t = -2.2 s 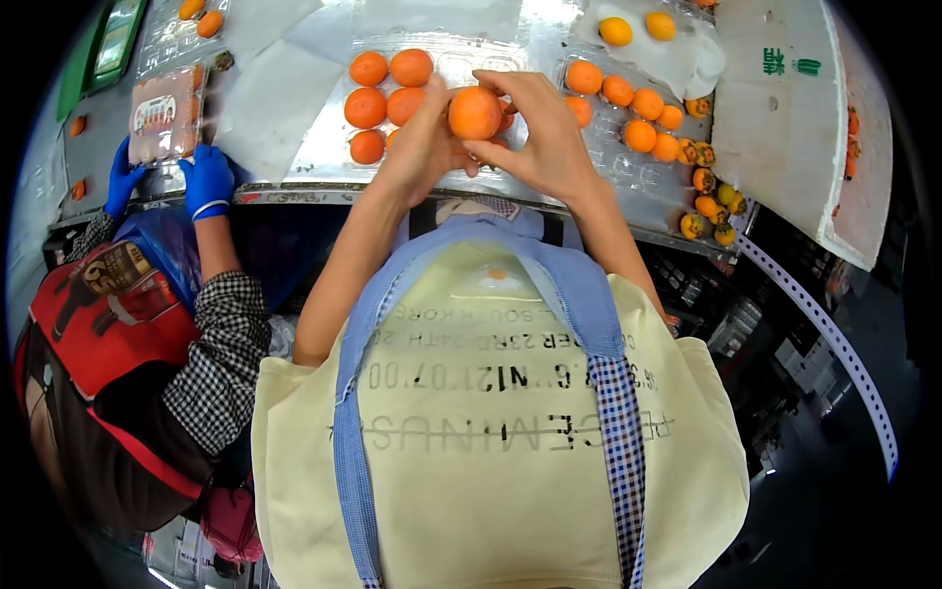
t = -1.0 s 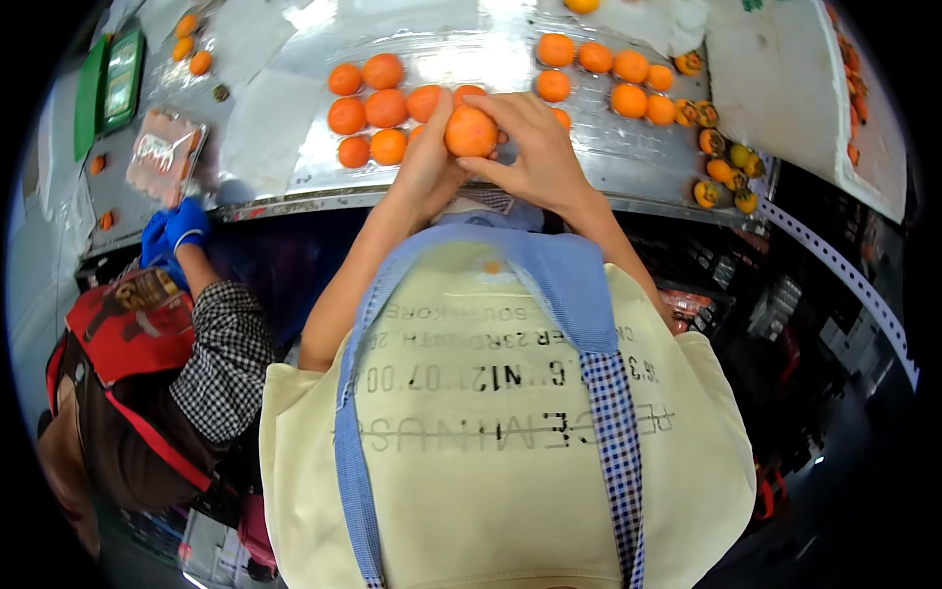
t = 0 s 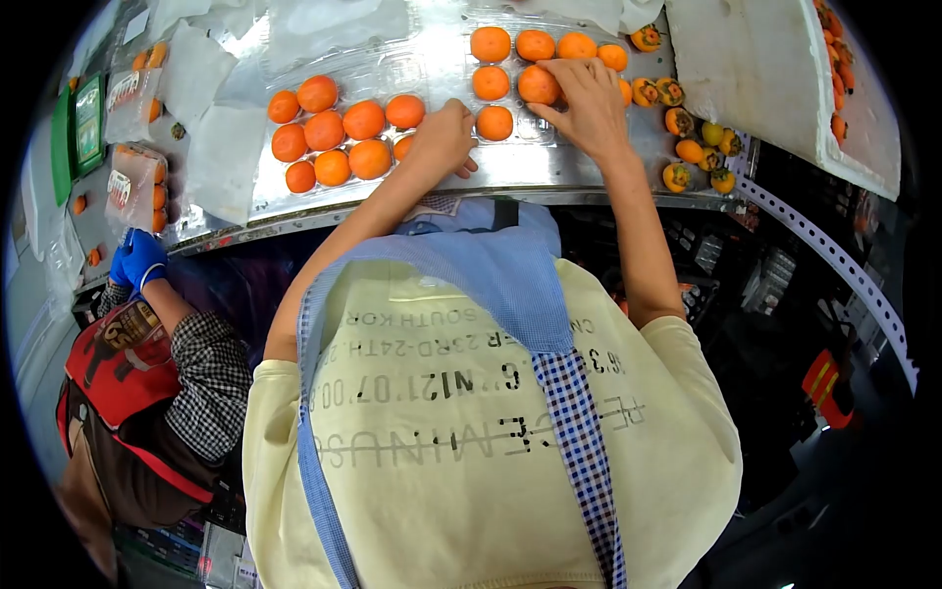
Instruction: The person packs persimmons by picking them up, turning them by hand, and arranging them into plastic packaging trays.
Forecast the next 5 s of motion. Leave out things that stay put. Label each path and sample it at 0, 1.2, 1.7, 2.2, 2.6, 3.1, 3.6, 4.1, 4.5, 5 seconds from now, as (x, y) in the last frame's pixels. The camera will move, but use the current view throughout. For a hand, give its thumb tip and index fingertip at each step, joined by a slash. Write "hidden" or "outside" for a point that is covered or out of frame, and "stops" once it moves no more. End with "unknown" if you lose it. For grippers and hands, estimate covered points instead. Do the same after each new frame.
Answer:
orange persimmon: (539, 85) (407, 67) (415, 75) (424, 83) stops
orange persimmon: (318, 93) (318, 93) (318, 93) (323, 117) (308, 168) outside hidden hidden hidden hidden
orange persimmon: (283, 106) (283, 106) (283, 106) (283, 106) (283, 106) (283, 106) (283, 106) (304, 134) (315, 159) (326, 179)
left hand: (474, 119)/(468, 123) (344, 176)/(347, 159) (328, 201)/(332, 180) (306, 205)/(314, 183) (256, 220)/(261, 176) (250, 234)/(241, 197) (263, 176)/(246, 164) (290, 163)/(261, 163) (241, 219)/(278, 177) (251, 237)/(295, 194)
right hand: (539, 103)/(546, 64) (389, 88)/(384, 53) (303, 133)/(296, 98) (297, 146)/(292, 109) (281, 237)/(254, 181) outside unknown

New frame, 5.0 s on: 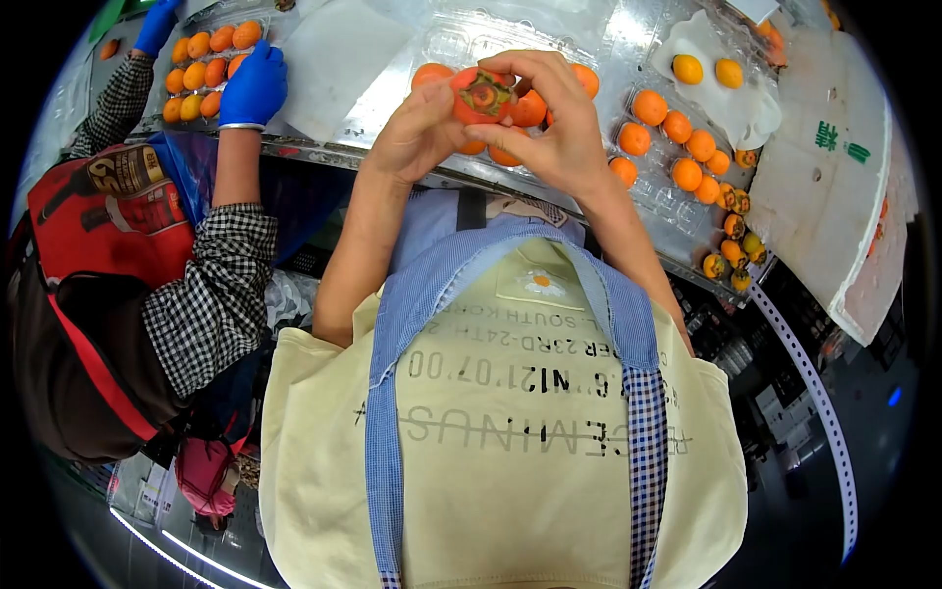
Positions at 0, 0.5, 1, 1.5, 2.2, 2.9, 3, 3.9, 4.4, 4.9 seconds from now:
orange persimmon: (481, 96) (890, 219) hidden hidden hidden hidden hidden hidden hidden hidden
orange persimmon: (476, 85) (476, 85) (476, 85) (486, 96) (503, 95) (602, 96) (766, 123) hidden hidden hidden
orange persimmon: (431, 80) (431, 80) (431, 80) (431, 80) (431, 80) (431, 80) (431, 80) (442, 75) (525, 114) hidden
left hand: (438, 81)/(500, 81) (432, 73)/(429, 53) (481, 100)/(470, 68) (478, 105)/(489, 78) (494, 107)/(520, 88) (476, 97)/(463, 58) (448, 85)/(436, 56) (436, 60)/(466, 60) (509, 78)/(564, 96) (517, 116)/(510, 92)
right hand: (475, 130)/(488, 68) (895, 243)/(883, 192) (803, 101)/(796, 83) (549, 85)/(539, 71) (529, 120)/(532, 90) (608, 122)/(619, 78) (769, 144)/(778, 121) (725, 127)/(746, 105) (535, 156)/(556, 86) unknown

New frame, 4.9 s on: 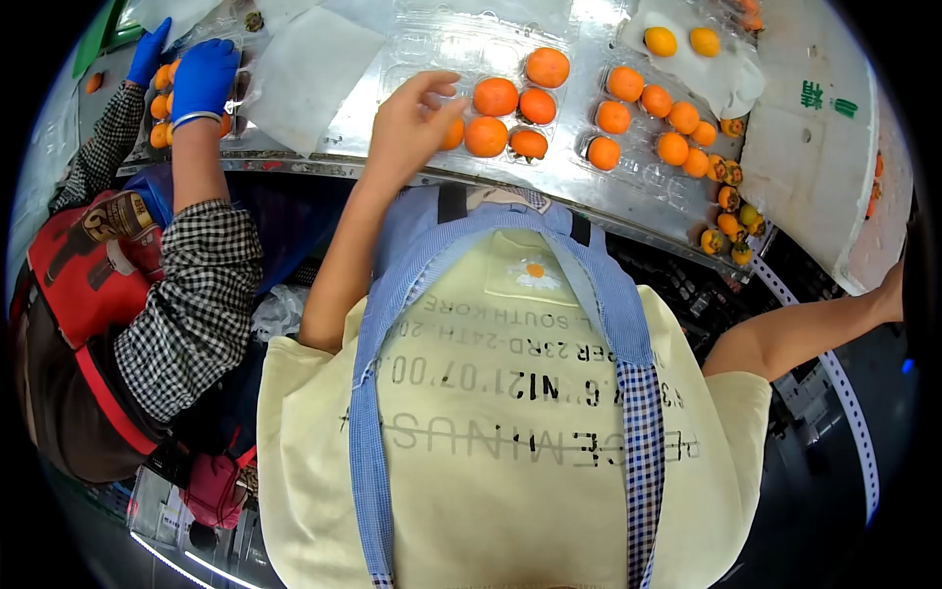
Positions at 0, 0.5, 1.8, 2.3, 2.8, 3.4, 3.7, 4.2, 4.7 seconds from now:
orange persimmon: (495, 97) (499, 97) (513, 106) (506, 109) (509, 113) hidden hidden hidden hidden
red-orange persimmon: (537, 106) (537, 106) (537, 106) (537, 106) (537, 106) (537, 106) (537, 106) (529, 109) (516, 106)
left hand: (463, 106)/(456, 83) (503, 108)/(507, 73) (524, 133)/(517, 73) (523, 141)/(515, 79) (523, 135)/(513, 81) (417, 84)/(418, 64) (444, 94)/(443, 75) (493, 121)/(494, 95) (509, 126)/(505, 86)

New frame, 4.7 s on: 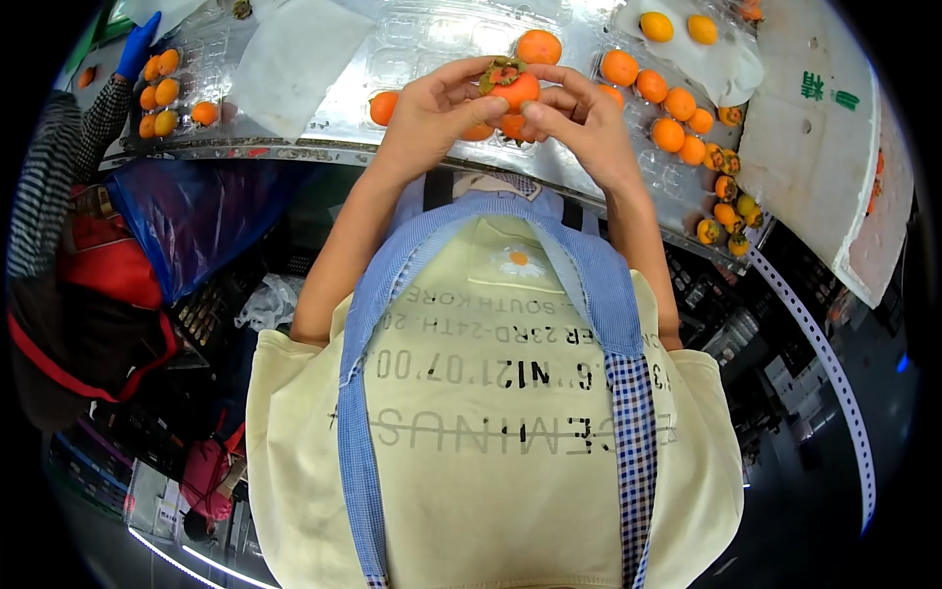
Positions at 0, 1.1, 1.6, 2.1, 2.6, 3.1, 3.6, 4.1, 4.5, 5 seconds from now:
red-orange persimmon: (517, 127) (517, 127) (527, 133) (582, 133) hidden hidden hidden hidden hidden hidden
orange persimmon: (477, 128) (477, 128) (494, 126) (512, 122) (510, 138) (529, 122) (598, 201) (572, 203) (570, 207) (578, 171)
left hand: (502, 105)/(499, 65) (464, 124)/(473, 90) (477, 143)/(499, 104) (502, 136)/(505, 87) (444, 79)/(534, 108) (464, 82)/(550, 106) (574, 199)/(570, 129) (559, 197)/(544, 142) (556, 207)/(560, 147) (508, 195)/(494, 131)
right hand: (529, 104)/(521, 77) (875, 167)/(873, 145) (532, 147)/(536, 124) (612, 133)/(577, 112) unknown

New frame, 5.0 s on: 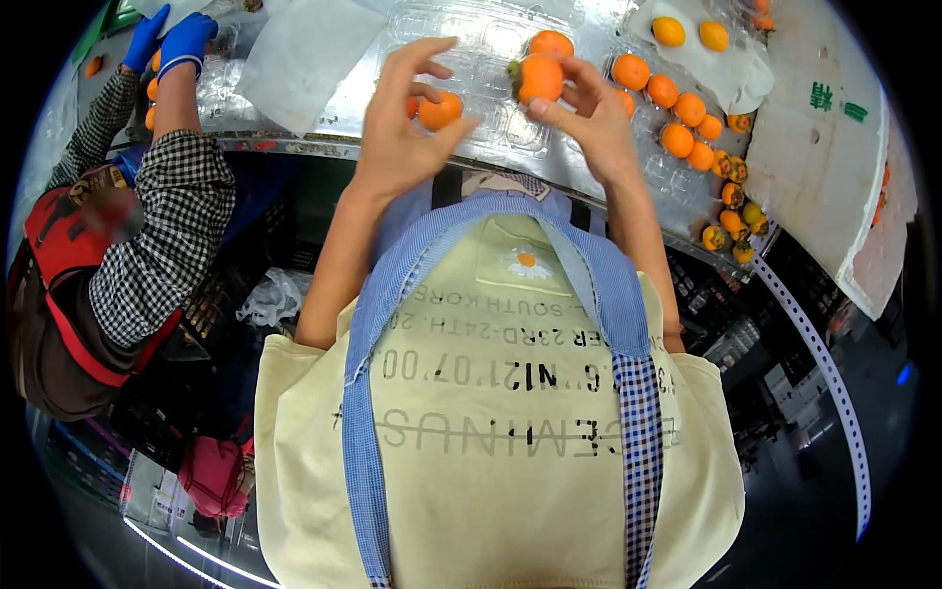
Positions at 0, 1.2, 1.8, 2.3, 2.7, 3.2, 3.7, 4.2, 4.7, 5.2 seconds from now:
orange persimmon: (537, 80) (506, 34) (498, 27) (491, 21) stops
yellow-orange persimmon: (439, 110) (439, 110) (439, 110) (440, 83) (476, 72) (474, 74) (461, 77) (472, 85) (452, 78) (444, 80)
left hand: (472, 113)/(453, 47) (400, 86)/(401, 66) (376, 66)/(375, 49) (386, 71)/(387, 49) (462, 98)/(456, 31) (459, 98)/(455, 38) (430, 84)/(440, 56) (450, 119)/(441, 54) (409, 77)/(429, 53) (394, 69)/(427, 54)
right hand: (530, 102)/(540, 63) (502, 45)/(502, 11) (468, 62)/(466, 25) (434, 88)/(436, 62) (497, 37)/(451, 55) (497, 43)/(443, 73) (483, 53)/(426, 101) (497, 53)/(440, 80) (440, 110)/(453, 50) (431, 115)/(439, 54)

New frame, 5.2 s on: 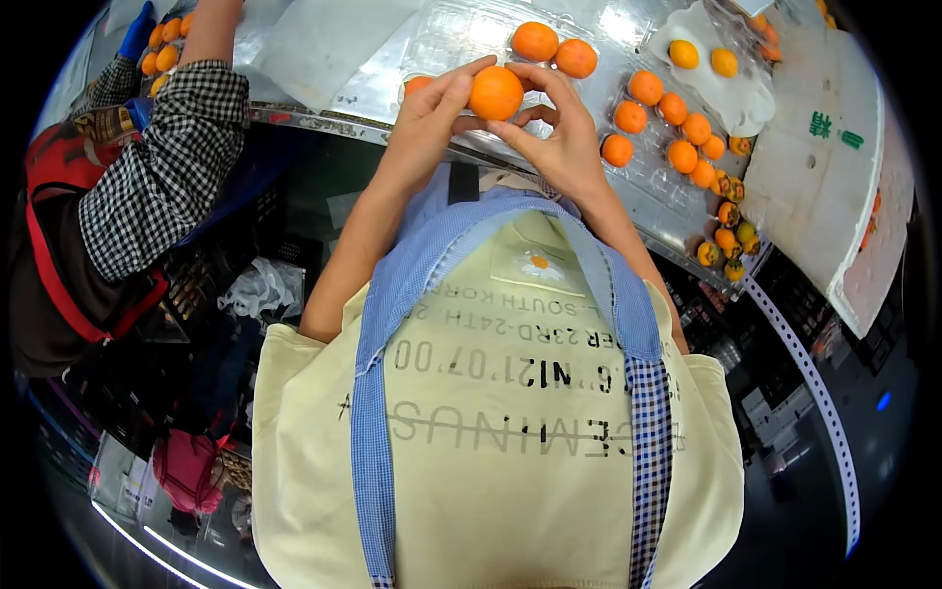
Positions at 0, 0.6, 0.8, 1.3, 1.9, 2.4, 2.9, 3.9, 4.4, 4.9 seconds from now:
yellow-orange persimmon: (496, 93) (497, 94) (507, 81) (492, 24) stops
red-orange persimmon: (418, 88) (418, 88) (418, 88) (418, 88) (414, 87) (446, 62) (909, 263) hidden hidden hidden
yellow-orange persimmon: (681, 156) (681, 156) (681, 156) (681, 156) (681, 156) (681, 156) (681, 156) (696, 154) (717, 128) (669, 104)
left hand: (468, 75)/(494, 66) (496, 113)/(495, 69) (481, 98)/(476, 58) (395, 73)/(396, 61) (360, 70)/(360, 60) (378, 73)/(377, 63) (420, 66)/(420, 55) (630, 125)/(629, 120) (671, 114)/(669, 94) (669, 125)/(675, 82)
right hand: (494, 128)/(511, 69) (491, 125)/(510, 70) (499, 110)/(520, 59) (485, 35)/(497, 9) (425, 98)/(429, 61) (451, 80)/(454, 52) (908, 263)/(908, 244) (692, 166)/(707, 141) (739, 141)/(706, 117) (691, 104)/(647, 102)

